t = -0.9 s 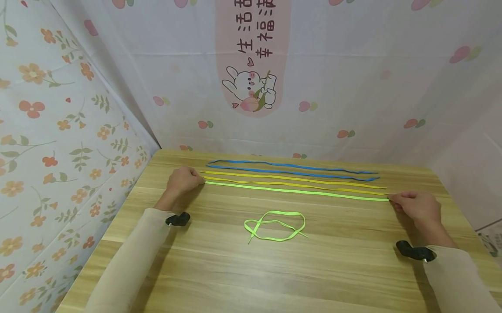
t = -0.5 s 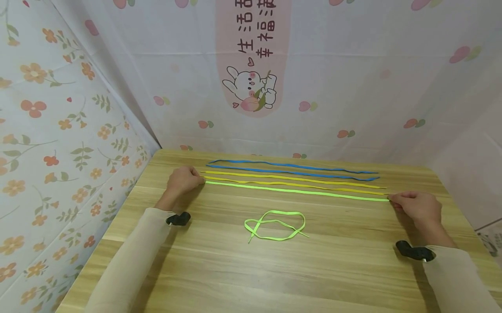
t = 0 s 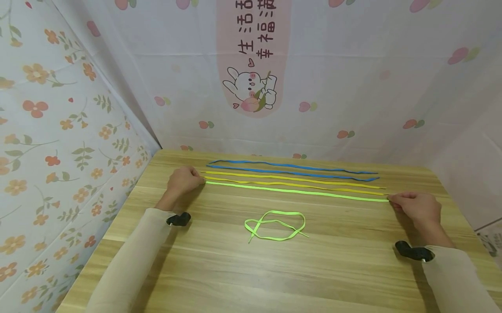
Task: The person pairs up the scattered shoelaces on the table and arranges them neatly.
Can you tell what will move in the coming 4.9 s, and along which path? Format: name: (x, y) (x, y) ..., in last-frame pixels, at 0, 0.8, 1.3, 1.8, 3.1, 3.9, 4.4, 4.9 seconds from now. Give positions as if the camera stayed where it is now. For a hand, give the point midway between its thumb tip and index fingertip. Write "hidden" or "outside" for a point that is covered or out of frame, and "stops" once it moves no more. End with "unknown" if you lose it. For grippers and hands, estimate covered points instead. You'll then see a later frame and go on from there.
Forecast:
neon green shoelace: (275, 225) (275, 225) (275, 225) (275, 225) (281, 225) (295, 219) (300, 209) (298, 201)
left hand: (203, 182) (202, 182) (234, 224) (251, 241) (231, 226) (199, 210) (194, 203) (195, 194)
right hand: (397, 199) (392, 198) (345, 212) (315, 233) (333, 233) (403, 228) (419, 224) (415, 216)

